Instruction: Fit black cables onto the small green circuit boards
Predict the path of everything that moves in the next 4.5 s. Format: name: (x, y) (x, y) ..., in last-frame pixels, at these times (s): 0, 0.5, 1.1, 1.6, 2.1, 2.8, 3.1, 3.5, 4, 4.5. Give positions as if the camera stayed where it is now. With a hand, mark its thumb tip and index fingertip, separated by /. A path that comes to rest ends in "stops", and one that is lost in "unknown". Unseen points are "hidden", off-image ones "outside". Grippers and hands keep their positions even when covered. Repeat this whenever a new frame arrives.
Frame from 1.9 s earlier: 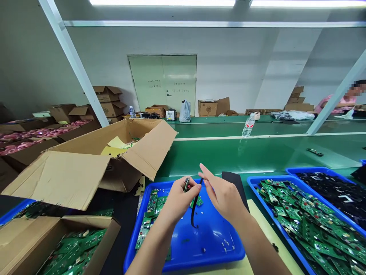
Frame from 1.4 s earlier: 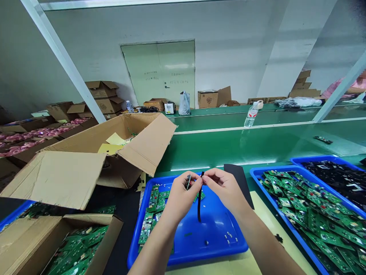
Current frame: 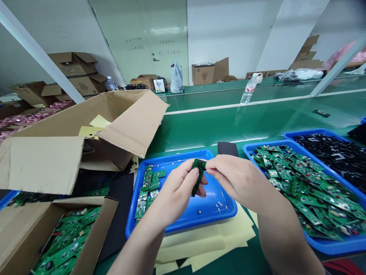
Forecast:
small green circuit board: (197, 174) (199, 180) (201, 176) (200, 181) (196, 172) (199, 172) (198, 166) (191, 162) (198, 172) (203, 175)
flat black cable strip: (204, 168) (202, 165) (205, 163) (205, 166) (211, 148) (210, 146) (212, 145) (210, 195) (239, 204) (242, 205)
left hand: (201, 168)/(207, 180) (203, 168)/(208, 182) (202, 164)/(205, 186) (206, 168)/(205, 190) (197, 162)/(197, 183) (209, 177)/(212, 167) (205, 172)/(207, 158) (196, 167)/(196, 150) (199, 175)/(204, 160) (208, 188)/(210, 163)
right hand: (211, 170)/(209, 179) (209, 169)/(208, 178) (212, 163)/(210, 168) (213, 162)/(208, 170) (245, 147)/(239, 138) (209, 163)/(210, 165) (209, 168)/(207, 170) (224, 163)/(216, 163) (211, 181)/(200, 162) (211, 179)/(205, 157)

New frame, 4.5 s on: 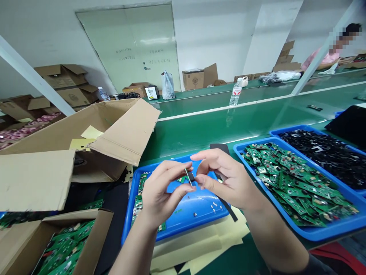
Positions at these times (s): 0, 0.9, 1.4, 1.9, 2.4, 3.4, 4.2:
small green circuit board: (189, 177) (189, 177) (185, 178) (189, 178) (189, 165) (191, 178) (193, 175)
flat black cable strip: (223, 202) (209, 199) (209, 190) (208, 170) (207, 155) (218, 196) (193, 173)
left hand: (194, 190)/(194, 166) (186, 165)/(202, 169) (181, 165)/(196, 167) (188, 168)/(197, 185) (192, 172)/(197, 161) (190, 181)/(193, 168) (194, 182)/(196, 154)
right hand: (197, 180)/(190, 161) (198, 165)/(193, 164) (198, 165)/(193, 168) (201, 161)/(194, 166) (212, 167)/(222, 127) (194, 185)/(181, 161) (198, 180)/(190, 151)

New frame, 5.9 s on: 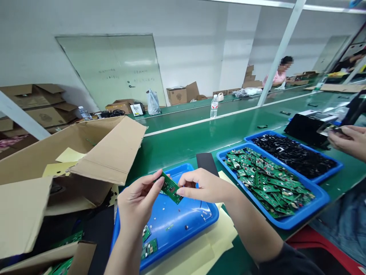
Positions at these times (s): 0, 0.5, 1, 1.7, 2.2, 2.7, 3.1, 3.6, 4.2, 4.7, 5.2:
small green circuit board: (170, 187) (262, 175) hidden hidden hidden hidden hidden hidden hidden hidden hidden
flat black cable strip: hidden hidden hidden hidden (180, 176) (166, 183) (167, 186) (164, 185) (164, 178) (172, 178) (171, 180)
small green circuit board: hidden (163, 194) (166, 197) (159, 185) (147, 180) (149, 183) (152, 186) (150, 184) (148, 182) (144, 184) (160, 190)
left hand: (164, 179)/(162, 173) (156, 185)/(154, 176) (167, 194)/(166, 188) (160, 181)/(161, 190) (151, 178)/(147, 182) (163, 179)/(157, 183) (169, 182)/(160, 188) (166, 178)/(156, 185) (164, 176)/(159, 181) (153, 170)/(157, 176) (166, 179)/(172, 179)
right hand: (176, 195)/(181, 199) (260, 173)/(266, 183) (249, 174)/(250, 177) (169, 177)/(167, 175) (175, 166)/(173, 169) (175, 175)/(166, 170) (175, 175)/(162, 173) (169, 175)/(165, 153) (163, 182)/(164, 191) (178, 182)/(181, 191) (172, 184)/(181, 193)

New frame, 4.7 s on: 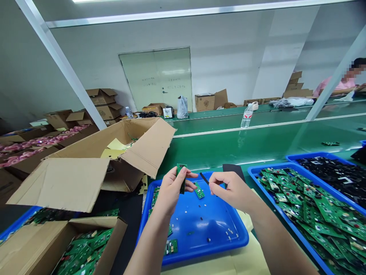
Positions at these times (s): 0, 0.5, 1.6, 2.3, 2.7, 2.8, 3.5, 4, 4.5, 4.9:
flat black cable strip: (205, 179) (204, 181) (205, 180) (207, 181) (208, 171) (206, 167) (208, 169) (201, 169) (212, 191) (216, 193)
small green circuit board: (181, 178) (195, 188) (199, 190) (202, 189) (202, 187) (201, 183) (203, 178) (198, 175) (201, 181) (205, 184)
left hand: (189, 167)/(190, 174) (202, 178)/(206, 180) (204, 177)/(206, 192) (208, 180)/(205, 198) (205, 179)/(204, 195) (202, 178)/(203, 192) (202, 180)/(206, 189) (198, 179)/(202, 163) (202, 185)/(208, 170) (200, 184)/(207, 173)
right hand: (211, 185)/(213, 194) (206, 185)/(213, 196) (208, 183)/(214, 194) (210, 177)/(212, 184) (209, 175)/(203, 162) (211, 173)/(206, 163) (209, 175)/(209, 184) (208, 175)/(200, 175) (214, 185)/(208, 170) (215, 189)/(208, 174)

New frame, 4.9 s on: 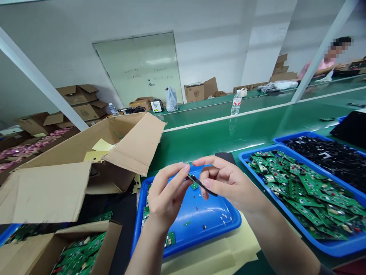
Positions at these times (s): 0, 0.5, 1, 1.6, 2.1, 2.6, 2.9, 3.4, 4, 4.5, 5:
flat black cable strip: (204, 187) (205, 190) (198, 183) (192, 178) (195, 179) hidden hidden hidden hidden hidden hidden
small green circuit board: (192, 179) (193, 180) (196, 183) (190, 181) (193, 181) (197, 183) (194, 179) (197, 181) (199, 183) (202, 187) (200, 183)
left hand: (188, 179)/(192, 168) (190, 181)/(195, 166) (200, 192)/(200, 168) (198, 192)/(192, 167) (199, 190)/(196, 166) (200, 194)/(199, 167) (199, 191)/(194, 165) (201, 192)/(200, 169) (202, 193)/(203, 168) (204, 198)/(210, 176) (198, 189)/(208, 170)
right hand: (202, 183)/(194, 168) (201, 187)/(192, 170) (203, 187)/(196, 162) (198, 185)/(194, 184) (202, 179)/(201, 184) (202, 173)/(200, 179) (204, 180)/(204, 187) (205, 179)/(205, 184) (206, 172)/(201, 178) (215, 176)/(206, 184) (207, 176)/(207, 178)

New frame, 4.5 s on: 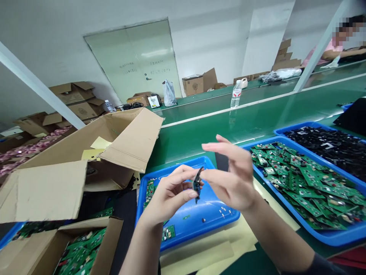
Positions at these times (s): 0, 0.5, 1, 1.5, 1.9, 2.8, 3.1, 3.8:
small green circuit board: (197, 184) (195, 179) (196, 179) (192, 178) (185, 174) (190, 177) stops
left hand: (199, 195)/(205, 172) (194, 185)/(202, 166) (194, 188)/(207, 170) (195, 187)/(204, 169) (188, 180)/(194, 162) (182, 175)/(190, 166) (182, 176)/(189, 165) (193, 183)/(193, 161)
right hand: (210, 172)/(199, 181) (202, 172)/(202, 174) (203, 170)/(202, 177) (201, 172)/(201, 179) (197, 178)/(191, 178) (193, 179)/(195, 184) (194, 178)/(197, 183) (197, 177)/(198, 183)

